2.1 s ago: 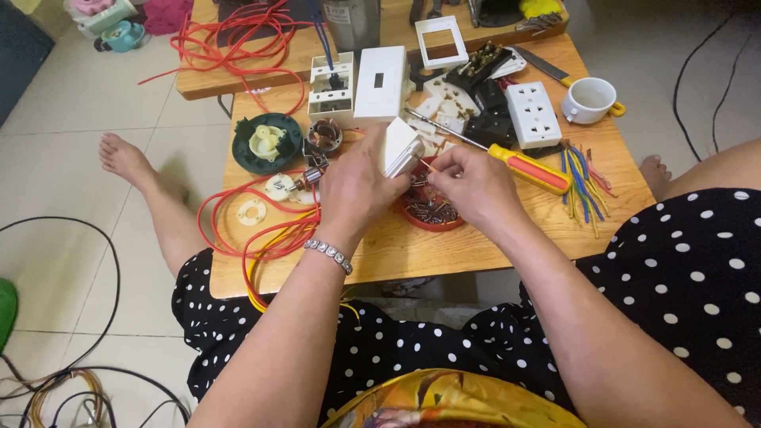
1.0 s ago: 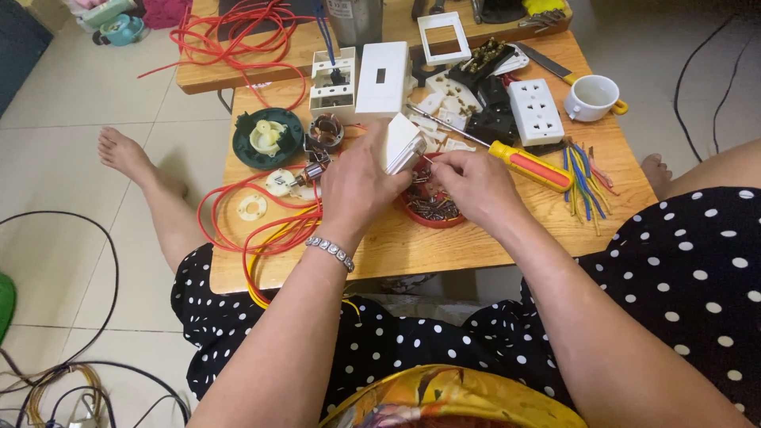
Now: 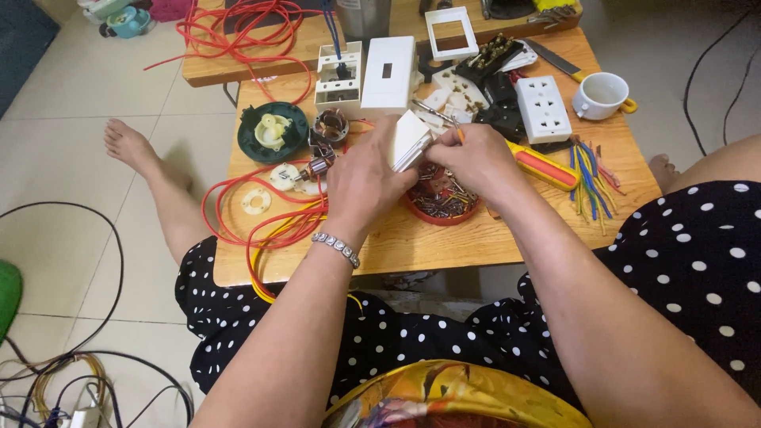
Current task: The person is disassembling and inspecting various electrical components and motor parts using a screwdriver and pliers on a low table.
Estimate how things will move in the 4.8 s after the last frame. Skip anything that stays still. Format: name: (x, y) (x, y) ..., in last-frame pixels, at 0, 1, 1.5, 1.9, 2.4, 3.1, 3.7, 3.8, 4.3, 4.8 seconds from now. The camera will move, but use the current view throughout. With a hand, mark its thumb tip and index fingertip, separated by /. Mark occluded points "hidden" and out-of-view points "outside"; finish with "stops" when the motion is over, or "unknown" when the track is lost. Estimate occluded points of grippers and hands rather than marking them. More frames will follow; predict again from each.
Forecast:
small orange screwdriver: (463, 139) (474, 188) (470, 194) stops

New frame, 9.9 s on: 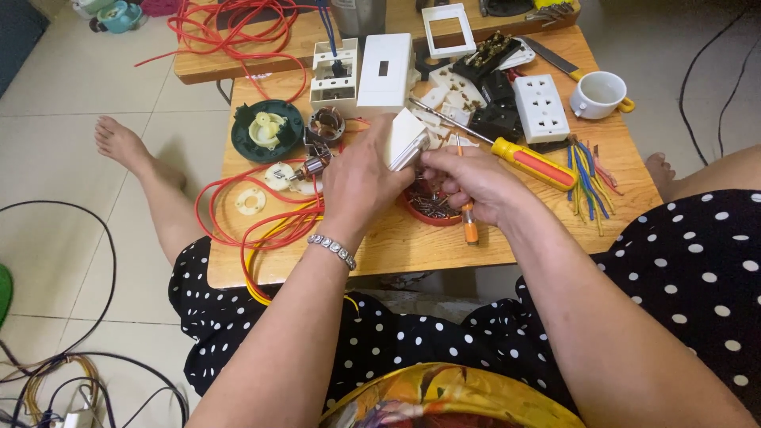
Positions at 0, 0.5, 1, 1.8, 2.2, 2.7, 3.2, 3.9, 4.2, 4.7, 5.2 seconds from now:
small orange screwdriver: (466, 197) (470, 146) (466, 149) (450, 157) (450, 157) (447, 158) (501, 149) (467, 172) (461, 173) (476, 160) (469, 172)
right hand: (422, 156)/(427, 164) (451, 167)/(449, 170) (452, 163)/(450, 176) (442, 176)/(445, 177) (443, 173)/(445, 178) (442, 176)/(448, 183) (485, 171)/(485, 177) (457, 187)/(443, 182) (454, 185)/(442, 187) (470, 171)/(458, 172) (464, 184)/(451, 188)

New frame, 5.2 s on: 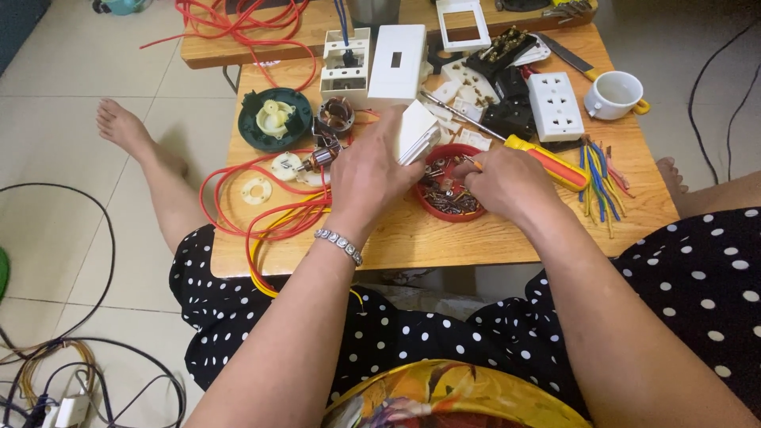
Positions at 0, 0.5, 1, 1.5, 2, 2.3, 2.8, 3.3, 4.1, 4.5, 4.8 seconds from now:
white electrical switch box: (415, 133) (416, 133) (416, 133) (417, 135) (417, 135) (416, 134) (416, 134) (415, 133) (415, 134) (358, 130) (360, 118)
small orange screwdriver: (479, 166) (485, 161) (476, 161) (473, 158) (473, 158) (470, 162) (467, 164) (471, 158) (484, 153) (489, 174) (488, 187)
left hand: (425, 160)/(408, 117) (420, 161)/(408, 117) (422, 161)/(407, 118) (424, 164)/(408, 119) (421, 164)/(408, 114) (423, 162)/(406, 117) (424, 163)/(407, 117) (423, 162)/(406, 122) (427, 164)/(404, 126) (378, 111)/(340, 98) (345, 82)/(338, 98)
right hand: (474, 178)/(459, 181) (480, 175)/(460, 173) (464, 177)/(452, 167) (457, 172)/(456, 165) (460, 175)/(460, 167) (452, 184)/(449, 176) (447, 185)/(449, 177) (450, 180)/(455, 174) (462, 167)/(463, 164) (477, 158)/(462, 143) (443, 139)/(439, 148)

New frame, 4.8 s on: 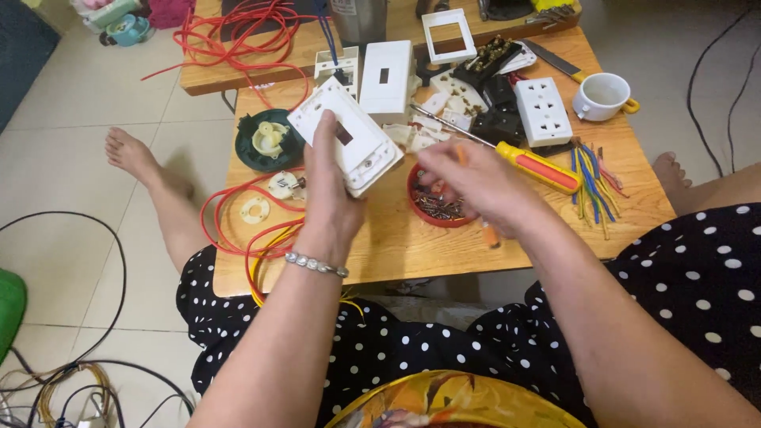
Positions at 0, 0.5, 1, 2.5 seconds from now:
white electrical switch box: (347, 137) (388, 136) (395, 175) (387, 147)
small orange screwdriver: (476, 196) (473, 180) (481, 188) (444, 165)
left hand: (329, 105)/(327, 118) (358, 121)/(327, 145) (413, 203)/(382, 154) (413, 157)/(376, 145)
right hand: (427, 153)/(427, 160) (426, 148)/(435, 142) (431, 171)/(435, 138) (445, 170)/(429, 149)

